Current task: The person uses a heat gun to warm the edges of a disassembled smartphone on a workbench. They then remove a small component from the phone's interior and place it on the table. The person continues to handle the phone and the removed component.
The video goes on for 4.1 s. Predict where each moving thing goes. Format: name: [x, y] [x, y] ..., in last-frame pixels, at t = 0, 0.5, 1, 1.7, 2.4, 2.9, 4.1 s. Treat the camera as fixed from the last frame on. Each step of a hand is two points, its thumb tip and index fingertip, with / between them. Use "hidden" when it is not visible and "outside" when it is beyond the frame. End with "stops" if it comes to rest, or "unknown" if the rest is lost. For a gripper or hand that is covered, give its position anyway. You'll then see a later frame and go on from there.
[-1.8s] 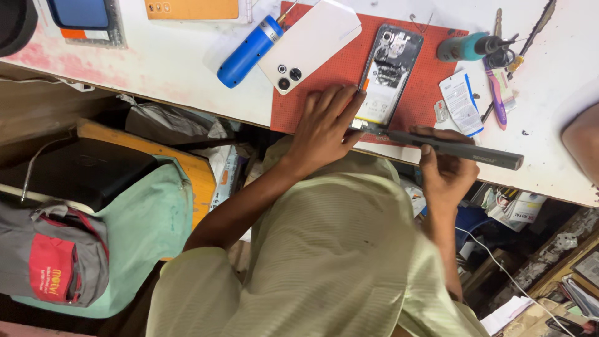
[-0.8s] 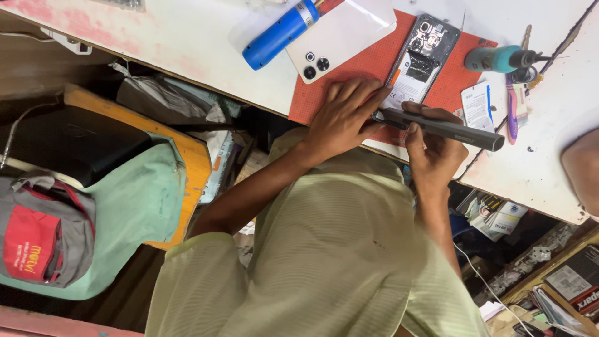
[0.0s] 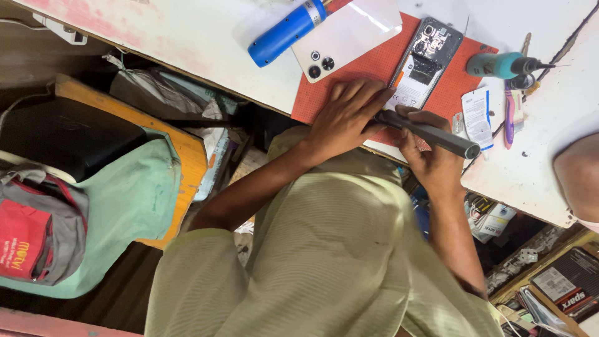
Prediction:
dark grey pen-shaped electric screwdriver: [428, 133] [431, 131] [433, 130] [435, 130] [448, 142] [447, 142] [441, 143]
left hand: [382, 129]/[391, 88] [381, 129]/[390, 88] [381, 127]/[388, 96] [370, 117]/[377, 109] [380, 106]/[381, 103] [377, 110]/[382, 100] [381, 111]/[384, 102]
right hand: [402, 130]/[414, 114] [405, 128]/[416, 114] [406, 128]/[417, 114] [408, 127]/[419, 111] [421, 138]/[433, 125] [420, 138]/[432, 125] [414, 137]/[428, 124]

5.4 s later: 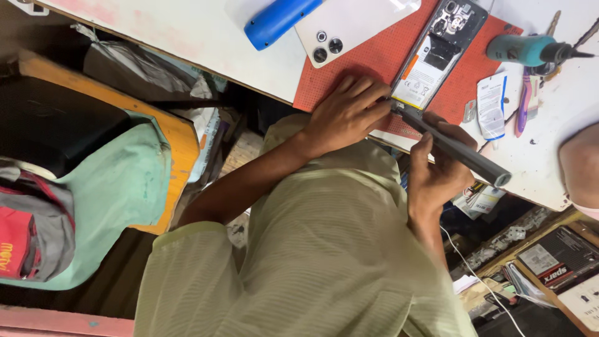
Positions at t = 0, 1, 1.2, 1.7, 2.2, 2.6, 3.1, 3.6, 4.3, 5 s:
dark grey pen-shaped electric screwdriver: [453, 145] [461, 142] [462, 142] [490, 154] [486, 154] [477, 155] [485, 152] [469, 156] [478, 157] [486, 155]
left hand: [378, 119]/[388, 104] [380, 118]/[380, 109] [387, 121]/[386, 111] stops
right hand: [426, 135]/[444, 124] [435, 136]/[450, 123] [434, 135]/[450, 122] [457, 140]/[474, 133] [457, 141]/[473, 132] [447, 143]/[463, 132] [455, 138]/[472, 129] [441, 143]/[459, 131] [450, 143]/[466, 132] [460, 141]/[474, 136]

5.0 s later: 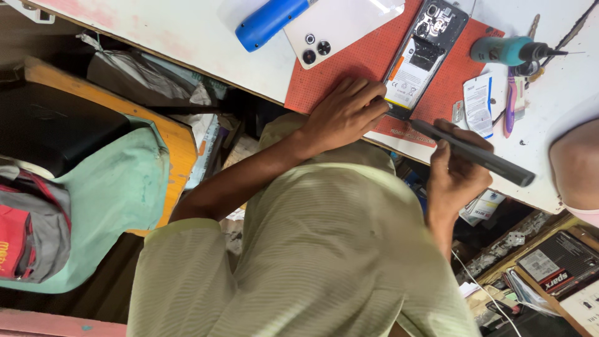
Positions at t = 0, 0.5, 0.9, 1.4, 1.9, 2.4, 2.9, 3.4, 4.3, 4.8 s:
dark grey pen-shaped electric screwdriver: [471, 151] [479, 142] [479, 143] [464, 142] [466, 145] [469, 146] [480, 146] [494, 164] [488, 169] [482, 175]
left hand: [377, 118]/[375, 111] [376, 117]/[376, 111] [377, 118]/[376, 112] [377, 119]/[376, 112] [376, 119]/[375, 111] [383, 118]/[378, 112] [399, 117]/[404, 109] [406, 112]/[405, 111] [367, 86]/[371, 82] [397, 124]/[396, 123]
right hand: [445, 138]/[459, 133] [449, 129]/[466, 121] [448, 128]/[464, 122] [435, 130]/[450, 121] [437, 133]/[452, 123] [440, 133]/[456, 122] [452, 131]/[468, 125] [467, 146]/[485, 142] [466, 153]/[479, 150] [462, 159]/[476, 157]

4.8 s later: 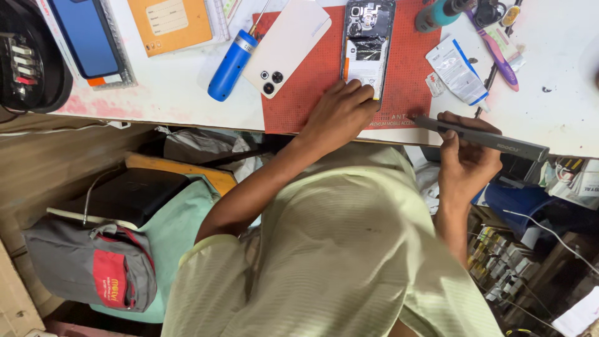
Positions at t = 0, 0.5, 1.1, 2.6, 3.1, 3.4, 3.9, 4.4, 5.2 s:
dark grey pen-shaped electric screwdriver: [479, 137] [480, 141] [476, 137] [415, 113] [435, 116] [459, 117] [470, 112] [460, 84] [429, 82]
left hand: [370, 114]/[368, 113] [373, 108]/[371, 107] [342, 104]/[342, 89] [348, 115]/[346, 108] [351, 114]/[350, 108] [350, 110]/[352, 106] [358, 105]/[356, 104] [360, 110]/[360, 98] [351, 81]/[344, 61]
right hand: [450, 127]/[465, 119] [450, 131]/[466, 123] [445, 127]/[461, 118] [390, 115]/[399, 100] [408, 113]/[419, 101] [428, 111]/[441, 100] [435, 104]/[451, 94] [438, 101]/[459, 78] [379, 89]/[396, 56]

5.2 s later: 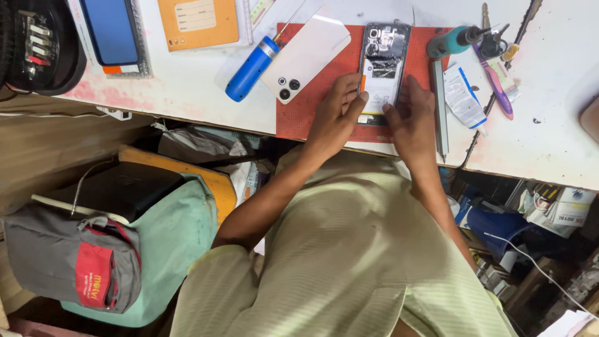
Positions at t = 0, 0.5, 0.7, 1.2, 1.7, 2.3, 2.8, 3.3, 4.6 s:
opened smartphone without back cover: [382, 74] [392, 83] [380, 86] [380, 86] [380, 87] [413, 87] [347, 90] [356, 47] hidden
left hand: [365, 95]/[359, 77] [346, 100]/[350, 91] [304, 92]/[311, 91] [303, 94]/[313, 95] [308, 97]/[314, 94] [379, 84]/[365, 38] [349, 75]/[347, 58] [387, 42]/[389, 35] outside
right hand: [389, 106]/[408, 78] [405, 114]/[408, 86] [390, 132]/[381, 98] [401, 129]/[387, 104] [398, 124]/[383, 101] [421, 116]/[432, 75] [368, 116]/[366, 97] [348, 98]/[363, 72] outside

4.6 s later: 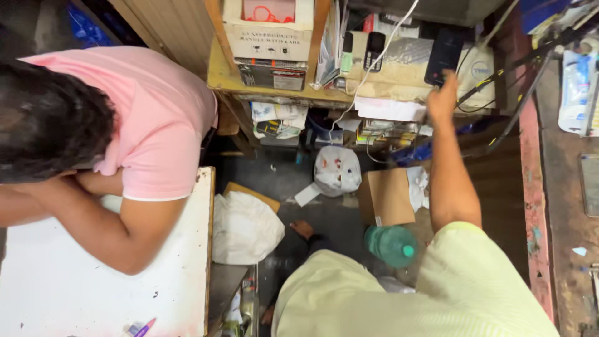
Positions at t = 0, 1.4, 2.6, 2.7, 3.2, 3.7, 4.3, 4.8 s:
black smartphone: [444, 56] [432, 66] hidden hidden hidden hidden hidden hidden
left hand: [19, 165]/[36, 151] outside outside outside outside outside outside outside
right hand: [437, 78]/[446, 53] [417, 78]/[444, 78] outside outside outside outside outside outside

